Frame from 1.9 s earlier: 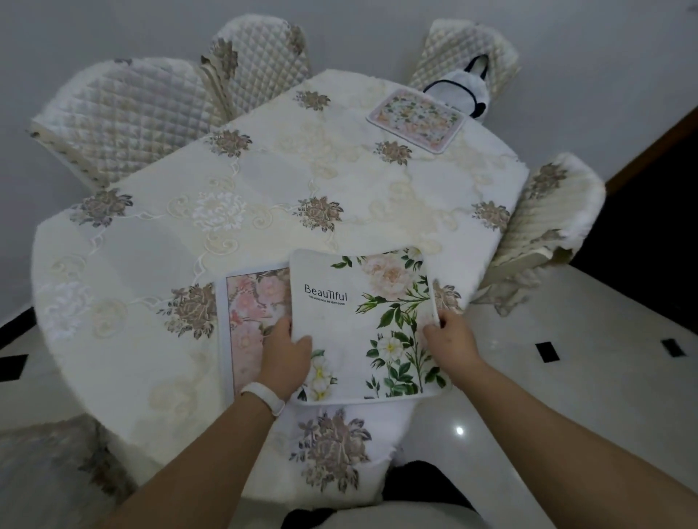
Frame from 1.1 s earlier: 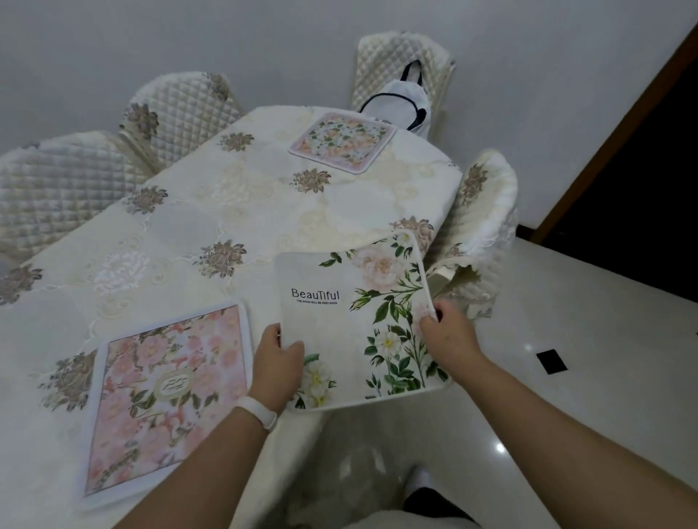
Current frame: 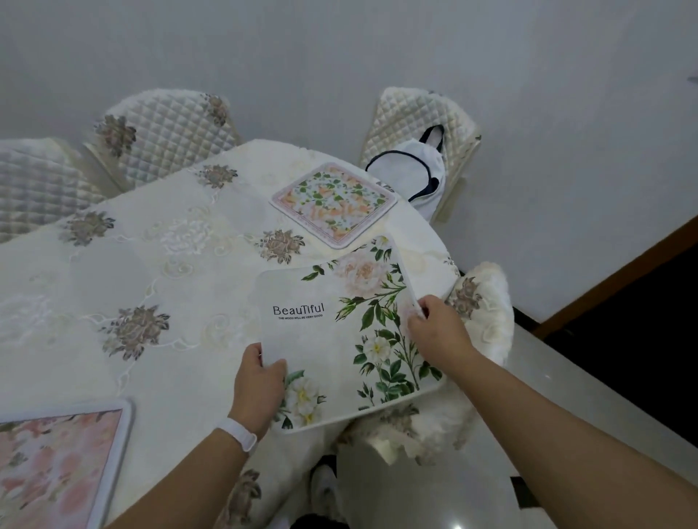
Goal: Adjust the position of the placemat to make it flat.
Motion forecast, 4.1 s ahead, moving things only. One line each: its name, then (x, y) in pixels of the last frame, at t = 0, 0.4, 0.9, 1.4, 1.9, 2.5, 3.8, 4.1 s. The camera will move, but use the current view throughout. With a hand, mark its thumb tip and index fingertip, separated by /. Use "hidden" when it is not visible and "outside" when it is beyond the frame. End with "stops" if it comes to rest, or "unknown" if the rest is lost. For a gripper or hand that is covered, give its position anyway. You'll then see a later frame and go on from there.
white floral placemat with 'Beautiful' text: (339, 332) (326, 323) (315, 330) (317, 331) (319, 336) (319, 341) (320, 337) (318, 334)
left hand: (281, 360)/(275, 350) (276, 351)/(271, 343) (290, 363)/(283, 357) (283, 380)/(272, 371) (301, 336)/(284, 323) (277, 297)/(258, 282) (343, 349)/(319, 336) (345, 364)/(312, 346)
right hand: (415, 313)/(413, 320) (390, 289)/(393, 296) (371, 282)/(380, 286) (374, 292)/(374, 291) (326, 318)/(312, 299) (286, 289)/(274, 270) (352, 359)/(332, 336) (361, 350)/(342, 323)

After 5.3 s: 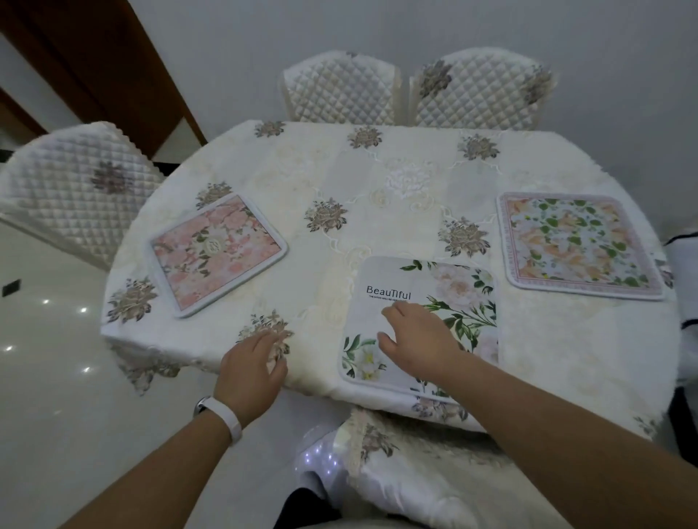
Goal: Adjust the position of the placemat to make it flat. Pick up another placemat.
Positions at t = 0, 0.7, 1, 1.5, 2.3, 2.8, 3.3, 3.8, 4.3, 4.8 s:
pink floral placemat: (215, 249) (215, 249) (215, 249) (215, 249) (215, 249) (216, 248) (222, 251) (223, 255) (215, 252) (181, 210)
left hand: (282, 360)/(276, 343) (71, 415)/(81, 387) outside/(3, 398) (13, 366)/(27, 347) (96, 250)/(111, 243) (145, 233)/(163, 228) (168, 221)/(183, 214) (171, 226)/(179, 222) (160, 225)/(165, 223) (112, 199)/(115, 195)
right hand: (380, 330)/(384, 313) (177, 380)/(193, 350) (95, 394)/(117, 362) (111, 339)/(131, 317) (164, 250)/(182, 242) (190, 258)/(215, 256) (196, 273)/(219, 278) (204, 280)/(220, 282) (201, 277)/(204, 280) (184, 226)/(188, 224)

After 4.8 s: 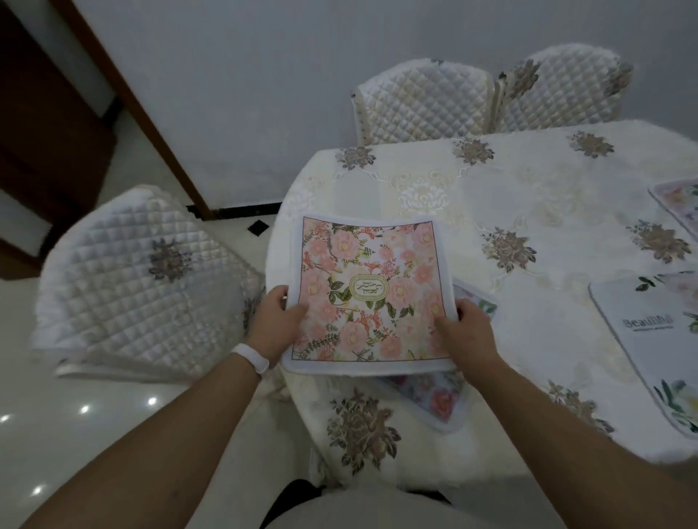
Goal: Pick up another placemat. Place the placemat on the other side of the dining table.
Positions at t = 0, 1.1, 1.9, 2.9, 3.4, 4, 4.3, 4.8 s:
pink floral placemat: (369, 288) (31, 414) outside outside outside (59, 103) (114, 86) (192, 74)
left hand: (304, 302)/(306, 295) outside outside outside outside outside (52, 70)/(53, 68) (148, 55)/(153, 53)
right hand: (439, 313)/(438, 310) (112, 395)/(112, 382) outside outside outside (61, 110)/(64, 106) (108, 94)/(106, 89) (174, 68)/(177, 74)

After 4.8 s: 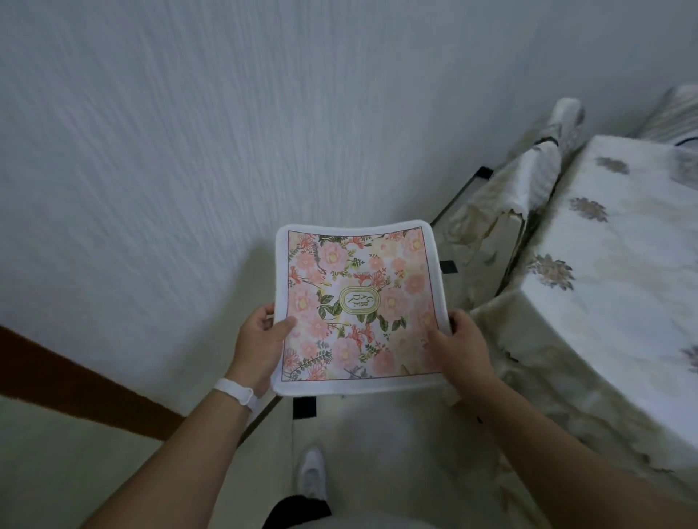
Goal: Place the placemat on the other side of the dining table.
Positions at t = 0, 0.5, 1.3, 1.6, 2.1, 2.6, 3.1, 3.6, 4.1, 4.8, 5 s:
pink floral placemat: (359, 300) (405, 218) (493, 128) (533, 125) (590, 132) (629, 146) (627, 161) (628, 167) (635, 180) (633, 184) (631, 190)
left hand: (293, 319)/(290, 310) (346, 218)/(345, 213) (446, 123)/(445, 120) (488, 113)/(489, 108) (555, 110)/(557, 107) (600, 121)/(603, 119) (606, 134)/(609, 135) (620, 146)/(624, 145) (632, 158)/(633, 161) (632, 160)/(643, 163) (624, 171)/(638, 181)
right hand: (426, 316)/(431, 321) (459, 239)/(464, 244) (537, 149)/(541, 148) (573, 149)/(576, 150) (615, 156)/(620, 155) (636, 157)/(644, 156) (626, 170)/(632, 171) (619, 170)/(623, 172) (616, 184)/(618, 186) (616, 187)/(631, 198) (618, 180)/(636, 192)

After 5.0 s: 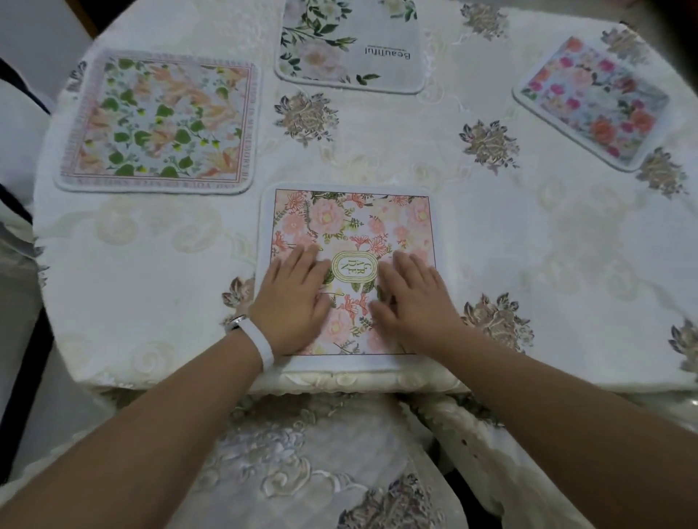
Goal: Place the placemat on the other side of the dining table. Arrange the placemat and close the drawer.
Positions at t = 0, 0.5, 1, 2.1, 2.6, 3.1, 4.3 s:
pink floral placemat: (353, 267) (354, 274) (355, 273) (350, 269) (337, 257) stops
left hand: (327, 291)/(327, 259) (343, 216)/(338, 183) (310, 234)/(285, 198) (320, 325)/(298, 284) (454, 333)/(445, 303) outside outside
right hand: (374, 299)/(381, 260) (367, 209)/(375, 177) (404, 238)/(422, 206) (411, 324)/(417, 278) (582, 312)/(563, 283) outside outside

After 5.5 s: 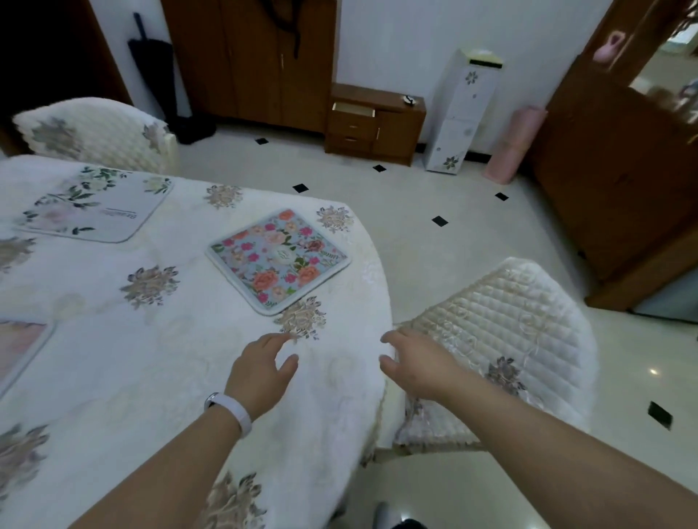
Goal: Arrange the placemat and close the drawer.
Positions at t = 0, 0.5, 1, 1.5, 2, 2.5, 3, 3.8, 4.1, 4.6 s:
blue placemat with bright flowers: (280, 257) (280, 257) (282, 259) (274, 270) (284, 276) (309, 305) (311, 323) (307, 330) (310, 334) (306, 344)
left hand: (295, 354)/(290, 335) (270, 329)/(263, 316) (253, 280)/(244, 279) (248, 286)/(229, 290) (253, 296)/(252, 295) (260, 321)/(258, 317) (250, 333)/(243, 322) (309, 345)/(303, 329) (315, 306)/(313, 289) (316, 277)/(314, 259)
right hand: (381, 353)/(382, 333) (347, 312)/(346, 303) (343, 252)/(345, 243) (333, 243)/(337, 238) (342, 266)/(344, 267) (367, 317)/(377, 318) (365, 352)/(370, 355) (331, 347)/(331, 321) (319, 311)/(320, 287) (319, 273)/(319, 257)

